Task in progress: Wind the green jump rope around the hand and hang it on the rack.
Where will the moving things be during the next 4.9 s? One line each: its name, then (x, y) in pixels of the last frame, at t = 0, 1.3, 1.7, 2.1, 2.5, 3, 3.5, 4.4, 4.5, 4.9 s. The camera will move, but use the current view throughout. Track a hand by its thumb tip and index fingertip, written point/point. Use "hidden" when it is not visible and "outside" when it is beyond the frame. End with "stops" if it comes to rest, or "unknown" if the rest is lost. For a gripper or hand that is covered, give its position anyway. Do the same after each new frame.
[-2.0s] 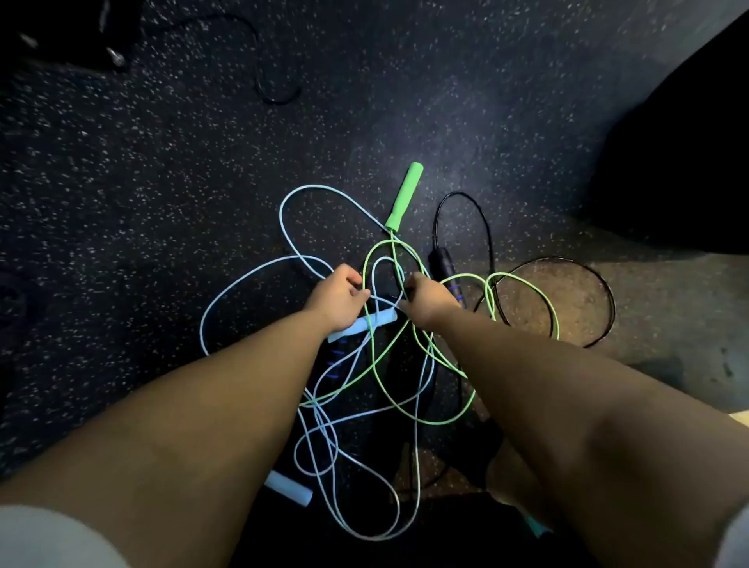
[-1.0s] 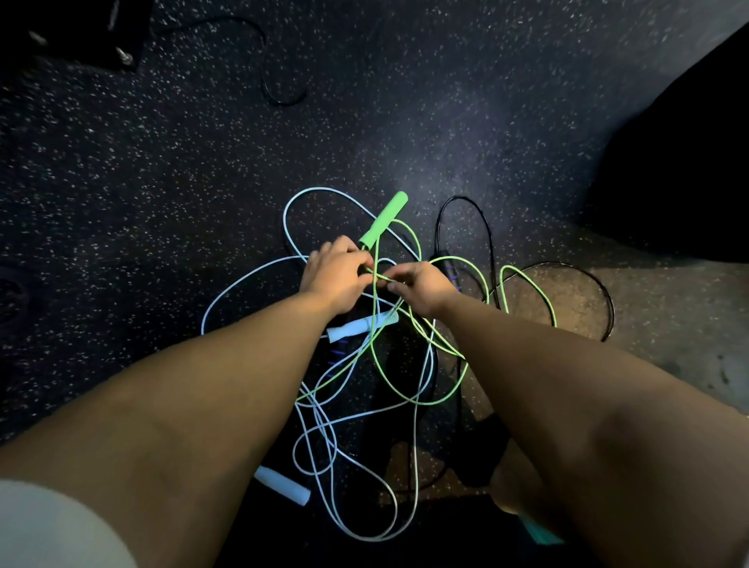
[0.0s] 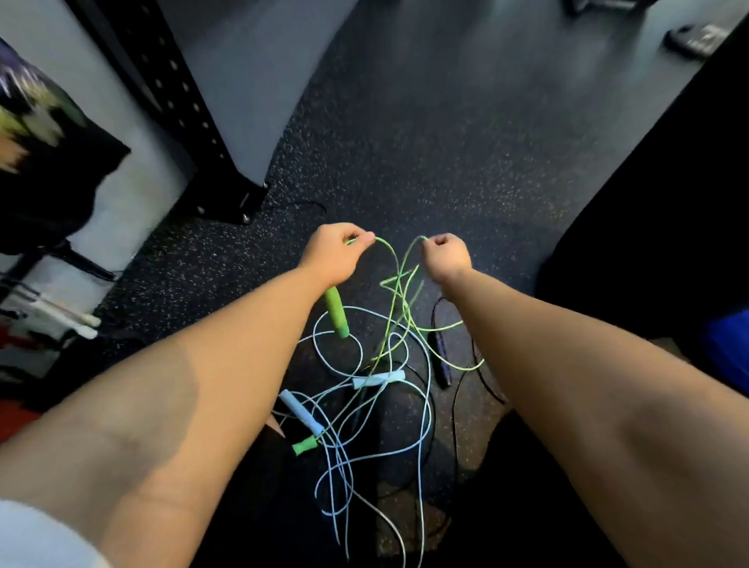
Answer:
green jump rope: (398, 299) (403, 312) (393, 322) (348, 312) (343, 294) (340, 252) (331, 251) (345, 270) (339, 256) (323, 250)
left hand: (371, 234)/(368, 243) (340, 188)/(362, 237) (274, 156)/(340, 198) (265, 169)/(324, 201) (338, 198)/(383, 294) (272, 160)/(365, 223) (254, 160)/(341, 198) (274, 157)/(354, 234) (255, 154)/(356, 211) (284, 169)/(349, 220)
right hand: (423, 240)/(420, 248) (365, 229)/(363, 236) (372, 289)/(379, 301) (338, 291)/(359, 300) (352, 254)/(370, 257) (383, 253)/(396, 272) (350, 282)/(359, 303) (370, 242)/(387, 268) (370, 257)/(380, 280) (360, 256)/(365, 281)

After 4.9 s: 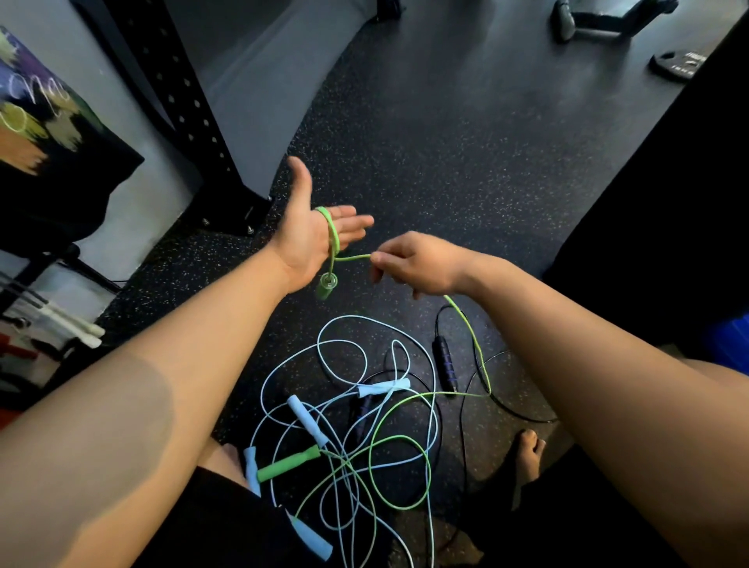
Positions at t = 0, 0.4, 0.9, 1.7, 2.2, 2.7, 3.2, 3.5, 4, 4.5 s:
green jump rope: (336, 248) (359, 290) (348, 240) (356, 290) (354, 251) (333, 235) (359, 277) (367, 255) (350, 233) (359, 263)
left hand: (300, 169)/(359, 222) (357, 196)/(394, 304) (258, 147)/(380, 200) (368, 214)/(387, 309) (269, 147)/(367, 212) (263, 157)/(342, 199) (370, 210)/(394, 298) (333, 178)/(382, 277) (262, 156)/(379, 207) (329, 179)/(399, 262)
right hand: (371, 254)/(376, 279) (373, 253)/(395, 255) (379, 257)/(387, 288) (371, 272)/(387, 266) (382, 252)/(392, 283) (363, 276)/(361, 298) (370, 244)/(384, 273) (381, 231)/(407, 255) (373, 277)/(383, 302) (374, 260)/(383, 274)

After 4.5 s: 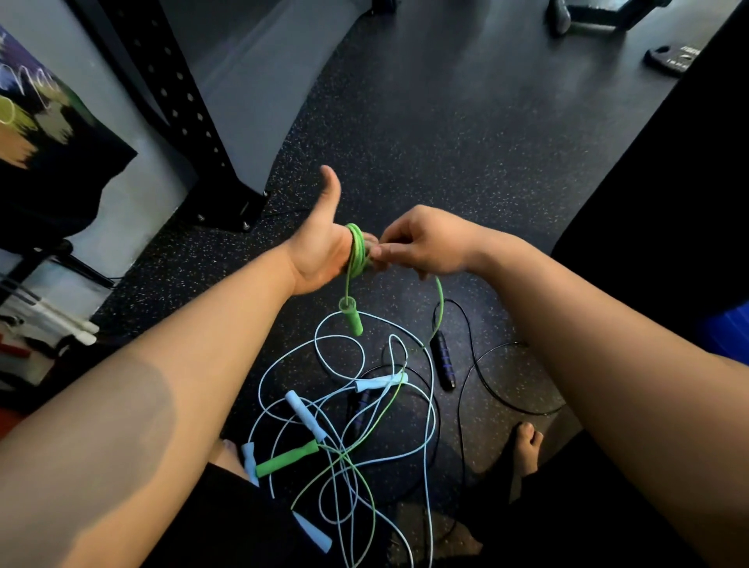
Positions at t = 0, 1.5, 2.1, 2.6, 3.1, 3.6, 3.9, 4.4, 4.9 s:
green jump rope: (356, 255) (356, 259) (352, 246) (340, 239) (362, 271) (340, 217) (335, 230) (367, 264) (336, 212)
left hand: (325, 170)/(397, 255) (337, 178)/(389, 272) (268, 147)/(370, 210) (299, 167)/(358, 223) (341, 175)/(378, 276) (252, 148)/(353, 183) (293, 164)/(344, 207) (337, 172)/(376, 276) (256, 149)/(355, 185)
right hand: (371, 252)/(380, 266) (367, 239)/(388, 259) (379, 237)/(386, 262) (362, 253)/(371, 269) (379, 237)/(408, 245) (366, 268)/(374, 292) (368, 256)/(371, 276) (382, 229)/(415, 244) (380, 261)/(387, 286)

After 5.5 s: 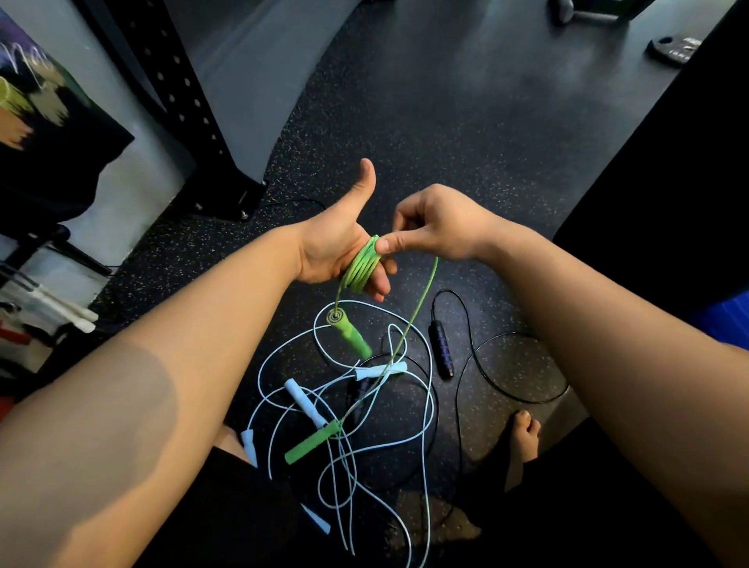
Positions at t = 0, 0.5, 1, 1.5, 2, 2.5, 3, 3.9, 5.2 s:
green jump rope: (362, 267) (355, 211) (353, 212) (363, 261) (351, 204) (347, 209) (363, 273) (356, 239) outside
left hand: (366, 164)/(385, 279) (252, 112)/(360, 173) (313, 141)/(373, 202) (361, 155)/(386, 272) (253, 114)/(366, 167) (307, 135)/(358, 188) (378, 177)/(389, 280) (319, 130)/(345, 241) outside
right hand: (377, 245)/(406, 244) (381, 228)/(399, 260) (379, 255)/(386, 264) (385, 225)/(414, 233) (380, 273)/(377, 281) (394, 283)/(379, 287) (390, 244)/(402, 246) (357, 228)/(348, 232) outside

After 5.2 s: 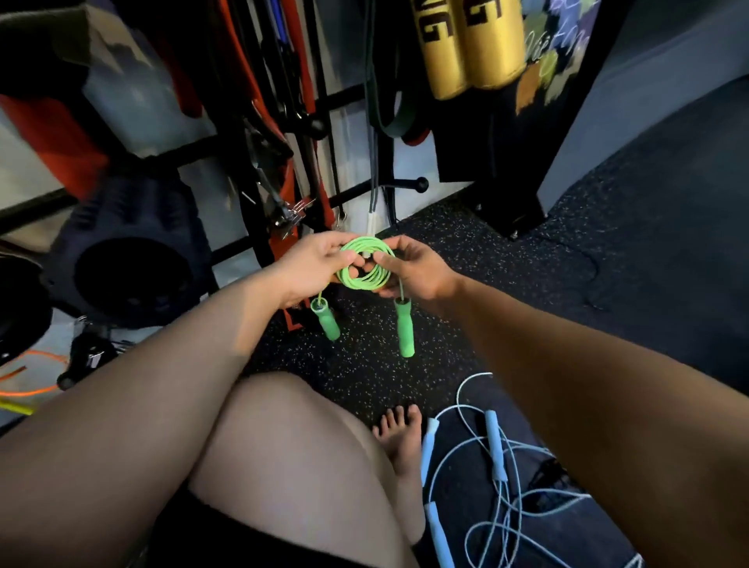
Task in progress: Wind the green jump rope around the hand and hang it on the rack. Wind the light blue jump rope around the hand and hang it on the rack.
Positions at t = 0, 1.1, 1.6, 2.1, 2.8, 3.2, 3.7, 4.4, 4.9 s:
green jump rope: (366, 265) (331, 240) (317, 243) (323, 236) stops
light blue jump rope: (509, 498) (509, 498) (509, 498) (509, 498) (509, 498) (509, 498) (509, 498) (509, 500) (560, 490)
left hand: (348, 257)/(361, 243) (316, 232)/(315, 229) (298, 237)/(303, 248) (312, 239)/(310, 251) (423, 266)/(413, 265) (543, 413)/(528, 405) (513, 491)/(509, 482) (506, 461)/(507, 462) (558, 398)/(552, 403)
right hand: (374, 256)/(374, 255) (334, 230)/(336, 226) (318, 223)/(326, 218) (332, 221)/(329, 221) (454, 287)/(450, 290) (581, 434)/(576, 439) (562, 527)/(565, 538) (523, 508)/(522, 511) (576, 459)/(571, 479)

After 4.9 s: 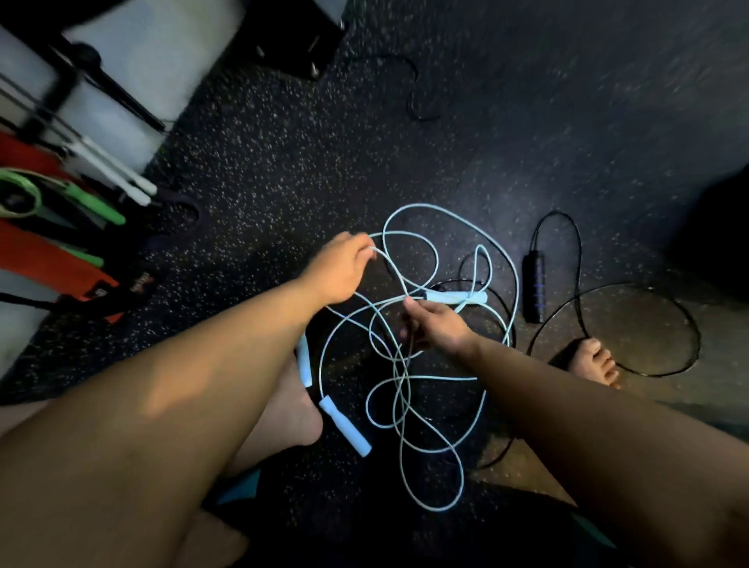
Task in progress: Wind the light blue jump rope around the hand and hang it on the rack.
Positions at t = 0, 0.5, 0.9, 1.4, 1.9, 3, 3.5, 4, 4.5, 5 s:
light blue jump rope: (404, 334) (481, 272) (556, 210) (483, 205) (403, 123) (420, 75) (451, 131) (437, 37) (441, 104) (465, 85)
left hand: (369, 251)/(370, 259) (403, 185)/(420, 217) outside/(583, 36) outside outside/(471, 24) outside outside/(586, 122) outside outside/(557, 95) outside
right hand: (405, 301)/(404, 321) (453, 152)/(458, 183) outside/(585, 11) (462, 109)/(461, 145) (453, 103)/(476, 128) (499, 132)/(500, 179) (563, 36)/(585, 51) (507, 129)/(505, 189) (538, 50)/(545, 75) outside/(572, 93)

